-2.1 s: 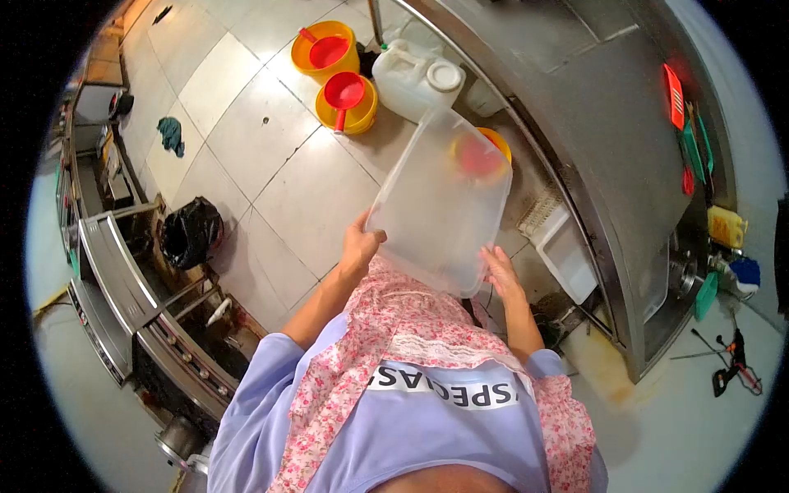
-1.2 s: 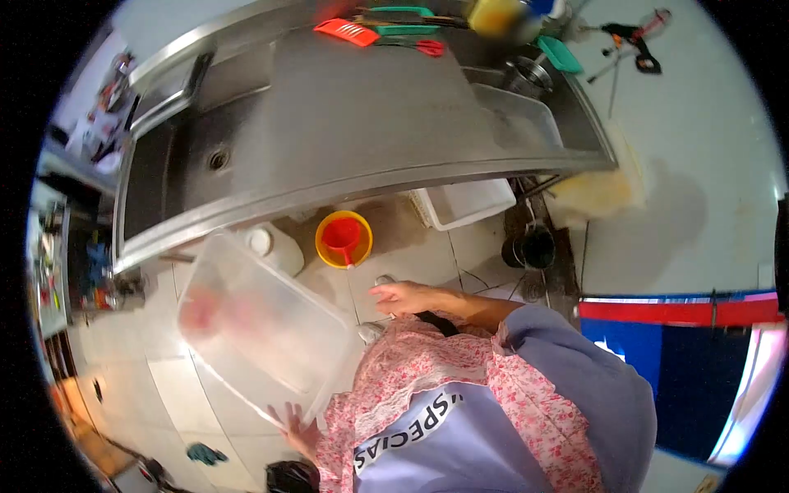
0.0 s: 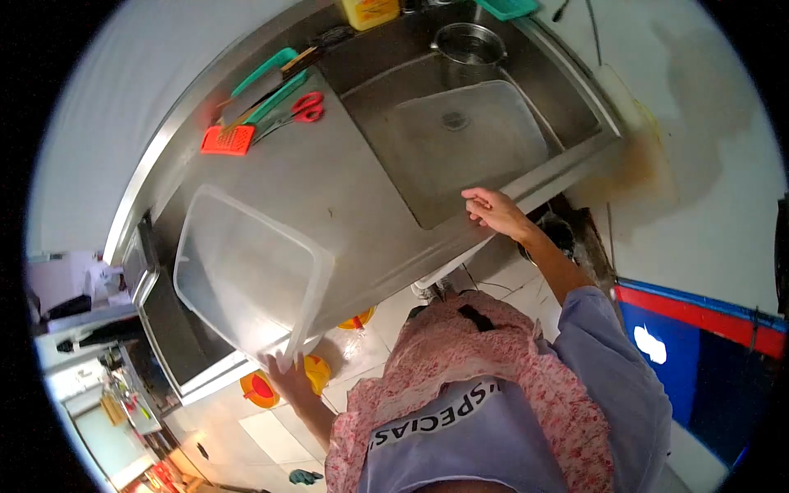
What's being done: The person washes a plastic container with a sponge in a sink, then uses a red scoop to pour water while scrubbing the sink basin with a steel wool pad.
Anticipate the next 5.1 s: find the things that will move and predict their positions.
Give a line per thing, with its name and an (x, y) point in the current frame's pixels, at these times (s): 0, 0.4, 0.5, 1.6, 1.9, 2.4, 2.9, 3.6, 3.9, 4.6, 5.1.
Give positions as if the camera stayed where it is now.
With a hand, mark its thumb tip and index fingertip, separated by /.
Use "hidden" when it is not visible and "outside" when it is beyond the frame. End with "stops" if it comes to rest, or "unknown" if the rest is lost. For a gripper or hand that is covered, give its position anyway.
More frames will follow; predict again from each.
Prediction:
clear plastic container: (466, 142) (466, 142) (466, 142) (470, 143) (465, 134) (448, 126) (447, 130) (446, 133) (450, 131) (466, 127) (463, 133)
dark steel wool pad: (333, 37) (333, 37) (333, 37) (333, 37) (333, 37) (333, 37) (375, 42) (430, 129) (405, 186) (467, 179) (490, 150)
left hand: (269, 361)/(263, 353) (284, 281)/(275, 263) (385, 224)/(386, 208) (423, 177)/(408, 176) (430, 165)/(412, 166) (421, 176)/(399, 171) (420, 172)/(401, 175) (425, 174)/(406, 171) (423, 171)/(405, 169) (430, 158)/(414, 153) (427, 166)/(412, 162)
right hand: (470, 206)/(467, 198) (506, 188)/(503, 179) (492, 172)/(490, 164) (492, 144)/(487, 129) (462, 149)/(452, 142) (348, 37)/(333, 27) (385, 50)/(375, 33) (426, 137)/(427, 130) (414, 191)/(402, 189) (472, 178)/(466, 184) (492, 146)/(494, 148)

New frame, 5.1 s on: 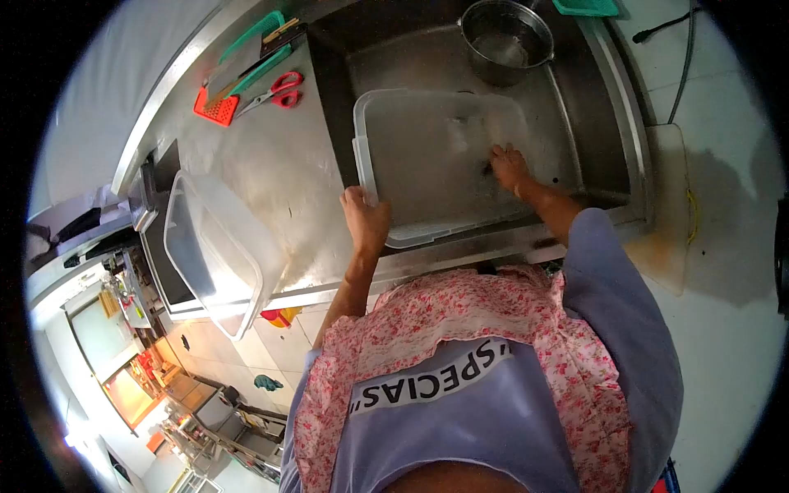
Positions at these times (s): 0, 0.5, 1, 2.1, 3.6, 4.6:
clear plastic container: (441, 164) (442, 163) (431, 160) (440, 164) (454, 157) (428, 154)
dark steel wool pad: (491, 166) (463, 125) (383, 117) (494, 121) (498, 182) (351, 94)
left hand: (381, 202)/(364, 195) (381, 205)/(358, 171) (377, 209)/(348, 176) (387, 210)/(360, 178) (391, 197)/(368, 163) (376, 191)/(353, 158)
right hand: (494, 164)/(497, 165) (470, 117)/(470, 120) (392, 102)/(386, 102) (484, 126)/(485, 123) (505, 174)/(507, 175) (367, 116)/(352, 97)

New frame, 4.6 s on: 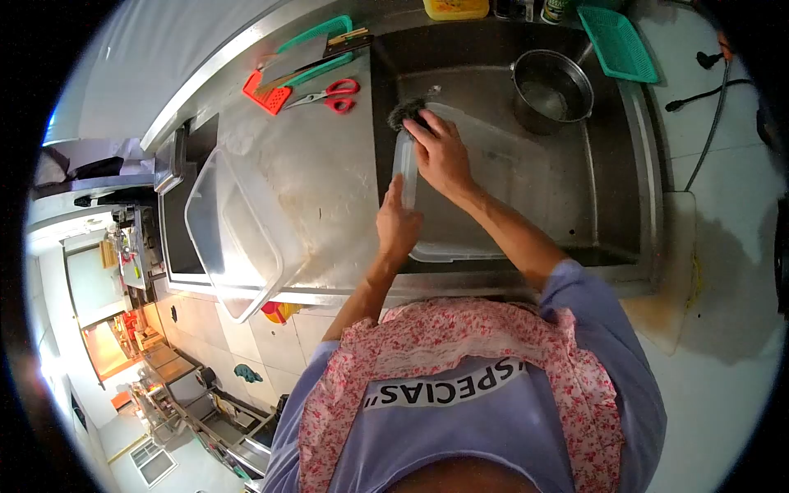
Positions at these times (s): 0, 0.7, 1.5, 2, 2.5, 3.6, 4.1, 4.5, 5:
clear plastic container: (466, 187) (469, 193) (493, 194) (459, 218) (460, 185) (427, 196) (418, 193) (422, 191) (429, 193)
dark steel wool pad: (408, 116) (460, 167) (495, 208) (559, 171) (518, 163) (512, 176) (504, 203) (476, 204) (518, 188)
left hand: (412, 211)/(397, 176) (435, 214)/(406, 186) (460, 215)/(484, 191) (472, 207)/(447, 179) (408, 132)/(396, 165) (359, 174)/(359, 199) (352, 173)/(357, 195) (353, 171)/(359, 194) (358, 179)/(367, 199)
right hand: (421, 141)/(412, 120) (437, 241)/(427, 235) (499, 218)/(489, 209) (558, 175)/(552, 159) (510, 197)/(518, 172) (509, 177)/(510, 169) (501, 219)/(497, 206) (480, 229)/(473, 215) (519, 200)/(516, 192)

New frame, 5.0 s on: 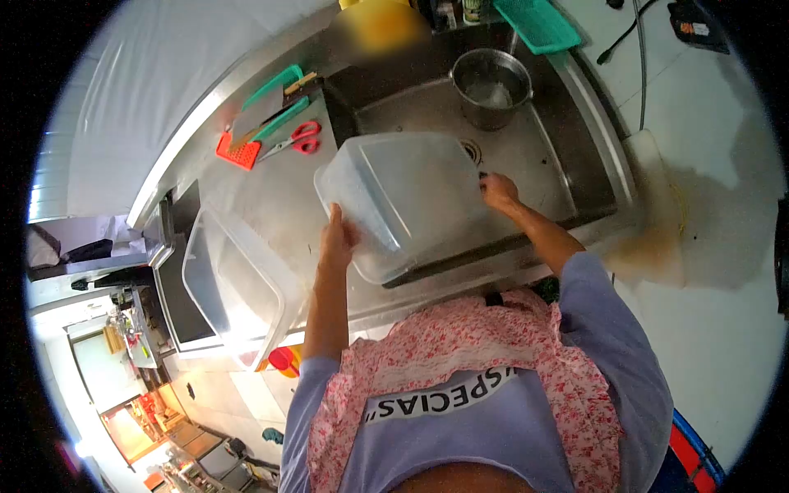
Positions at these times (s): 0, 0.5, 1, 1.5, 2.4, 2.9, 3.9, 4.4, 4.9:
clear plastic container: (401, 203) (406, 161) (410, 144) (411, 167) (421, 176) (420, 168) (406, 220) (411, 163) (366, 117)
dark steel wool pad: (483, 181) (537, 181) (548, 184) stops
left hand: (334, 206)/(347, 222) (389, 172)/(387, 175) (427, 215)/(430, 202) (424, 234)/(426, 223) (432, 244)/(435, 238) (442, 237)/(443, 227) (355, 216)/(341, 193) (383, 224)/(368, 191) (368, 195)/(332, 171)
right hand: (486, 191)/(483, 186) (540, 181)/(539, 173) (521, 92)/(522, 88) (479, 69)/(471, 80) (481, 73)/(483, 77) (453, 230)/(447, 220) (456, 230)/(459, 210) (510, 220)/(500, 207) (433, 188)/(434, 184)

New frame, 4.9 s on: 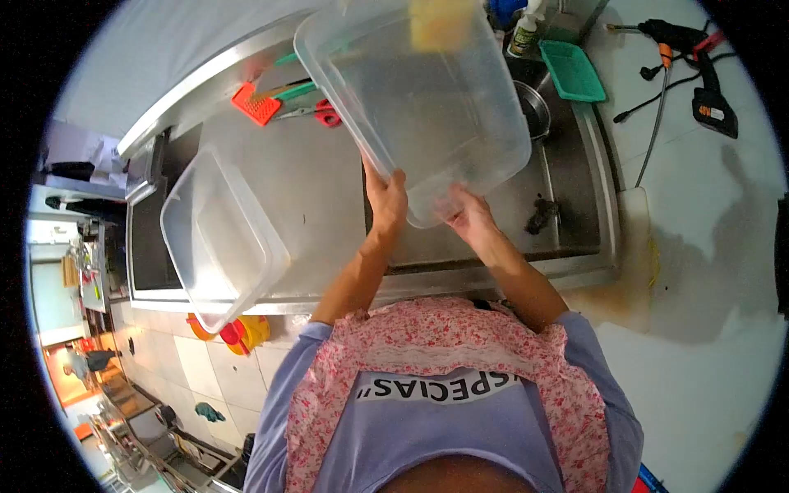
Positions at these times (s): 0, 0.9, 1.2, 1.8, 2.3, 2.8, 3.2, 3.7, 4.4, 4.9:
clear plastic container: (417, 105) (371, 92) (363, 94) (413, 113) (420, 105) (414, 99) (389, 91) (374, 86) (408, 83) (451, 67)
left hand: (399, 175)/(370, 142) (401, 196)/(377, 174) (391, 199)/(382, 186) (395, 209)/(376, 182) (396, 206)/(369, 182) (402, 199)/(403, 184) (427, 153)/(436, 160) (419, 146)/(431, 144) (398, 164)/(403, 160) (403, 183)/(404, 174)
right hand: (456, 187)/(453, 185) (456, 146)/(466, 152) (445, 177)/(470, 153) (432, 202)/(433, 182) (463, 183)/(451, 165) (523, 110)/(521, 91) (544, 136)/(531, 99) (556, 149)/(550, 121) (535, 168)/(554, 151) (556, 165)/(574, 147)

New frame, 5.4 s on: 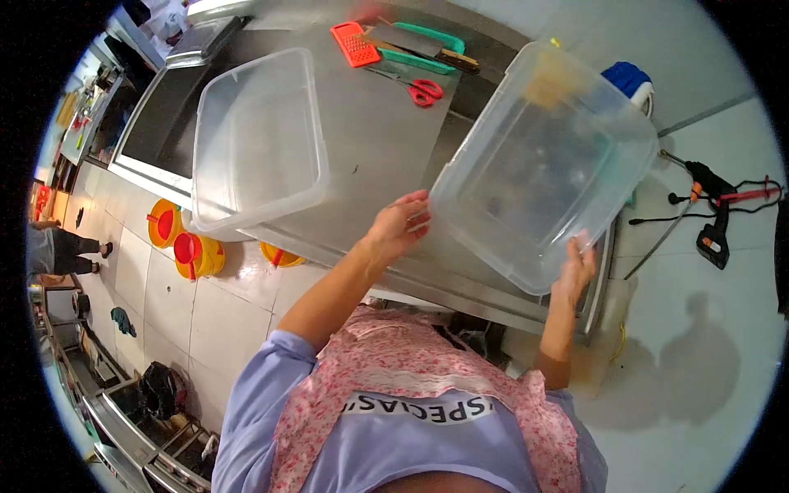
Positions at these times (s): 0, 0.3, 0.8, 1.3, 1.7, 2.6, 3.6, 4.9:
clear plastic container: (545, 166) (527, 192) (579, 232) (345, 275) (199, 401) (171, 275) (91, 284) (92, 190)
left hand: (422, 201)/(427, 195) (389, 266)/(400, 254) (278, 398)/(276, 390) (258, 437)/(257, 433) (232, 449)/(232, 445) (169, 392)/(174, 389) (85, 329)/(89, 327) (62, 218)/(65, 216)
right hand: (572, 240)/(580, 232) (556, 254)/(554, 248) (537, 277)/(531, 270) (419, 348)/(420, 321) (225, 395)/(225, 384) (192, 277)/(195, 274) (97, 278)/(100, 277) (93, 197)/(96, 197)

